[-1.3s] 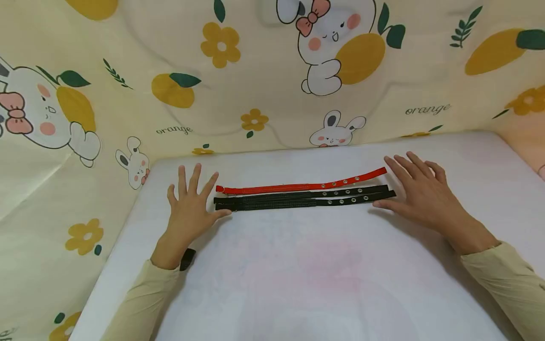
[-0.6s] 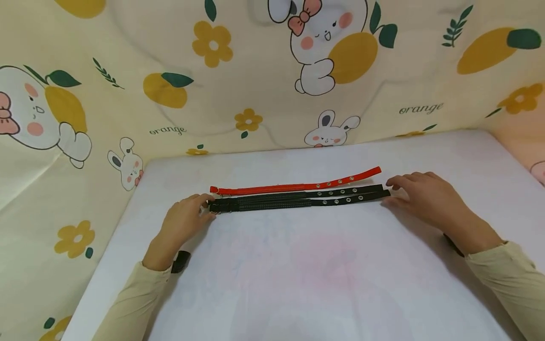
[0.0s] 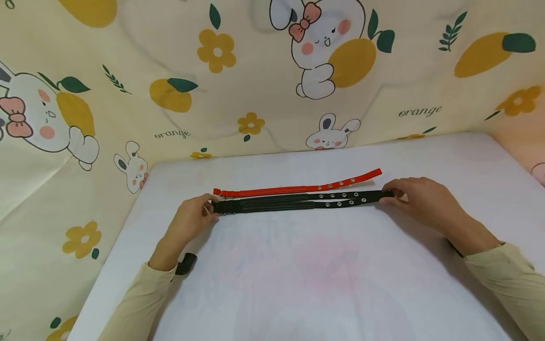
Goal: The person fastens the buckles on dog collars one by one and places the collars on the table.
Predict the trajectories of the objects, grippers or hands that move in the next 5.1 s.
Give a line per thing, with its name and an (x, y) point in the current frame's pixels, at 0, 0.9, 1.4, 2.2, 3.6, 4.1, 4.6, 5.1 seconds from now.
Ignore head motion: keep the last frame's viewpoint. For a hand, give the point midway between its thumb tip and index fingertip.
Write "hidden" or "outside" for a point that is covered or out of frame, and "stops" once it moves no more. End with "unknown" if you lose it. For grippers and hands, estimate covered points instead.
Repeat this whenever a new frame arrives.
black dog collar with metal buckle: (301, 207) (302, 208) (303, 208) (304, 214) (306, 227) (307, 200) stops
left hand: (223, 210) (230, 204) (230, 204) (240, 175) (273, 185) (276, 186) (290, 193) (293, 195)
right hand: (389, 199) (387, 190) (385, 189) (370, 172) (337, 182) (333, 180) (324, 187) (317, 192)

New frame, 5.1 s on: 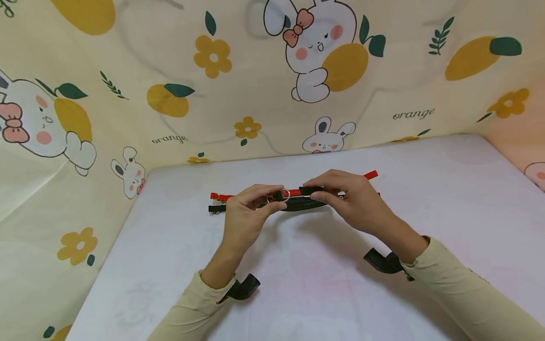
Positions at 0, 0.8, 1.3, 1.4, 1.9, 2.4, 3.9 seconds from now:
right hand: (313, 193) (306, 200) (306, 200) (306, 201) (306, 202) (313, 196) (306, 204)

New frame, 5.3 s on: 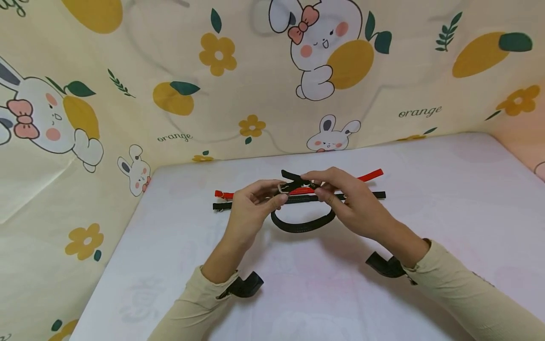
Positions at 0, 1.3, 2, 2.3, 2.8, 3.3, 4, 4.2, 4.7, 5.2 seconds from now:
right hand: (315, 186) (319, 187) (308, 192) (304, 201) (308, 199) (310, 196) (304, 201) stops

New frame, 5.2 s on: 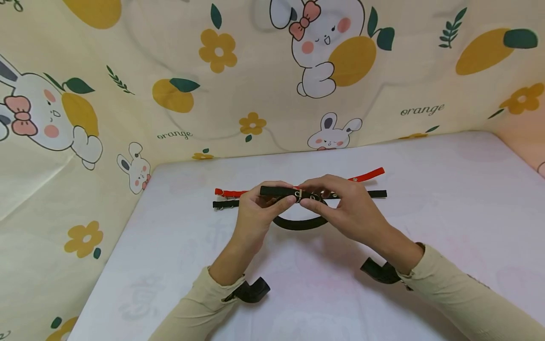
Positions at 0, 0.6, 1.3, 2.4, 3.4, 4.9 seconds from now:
black dog collar with metal buckle: (300, 224) (296, 223) (300, 232) (300, 229) (298, 224) (295, 200)
left hand: (299, 192) (285, 186) (296, 187) (296, 187) (287, 183) (282, 183)
right hand: (305, 197) (308, 196) (317, 184) (313, 187) (314, 186) (318, 181)

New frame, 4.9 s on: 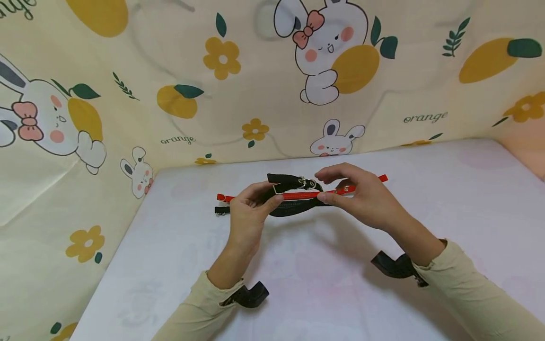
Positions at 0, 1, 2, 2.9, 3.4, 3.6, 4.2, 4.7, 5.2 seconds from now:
left hand: (285, 189) (303, 194) (304, 195) (305, 195) (299, 189) (292, 184) (283, 183) stops
right hand: (321, 188) (314, 194) (313, 197) (312, 197) (316, 192) (318, 193) (322, 190) (326, 186) (327, 186)

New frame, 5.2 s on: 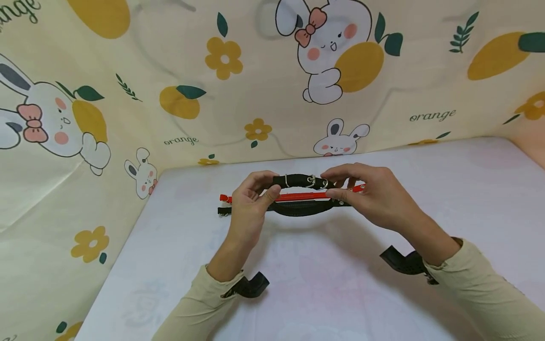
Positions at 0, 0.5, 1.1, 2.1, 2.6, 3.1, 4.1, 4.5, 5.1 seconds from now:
black dog collar with metal buckle: (302, 209) (305, 207) (308, 220) (308, 225) (298, 228) (290, 246) (293, 252) stops
left hand: (284, 181) (287, 184) (289, 185) (289, 194) (281, 200) (276, 220) (279, 229) (278, 227) (241, 205)
right hand: (330, 187) (333, 184) (333, 181) (331, 190) (321, 201) (311, 221) (314, 229) (316, 227) (378, 187)

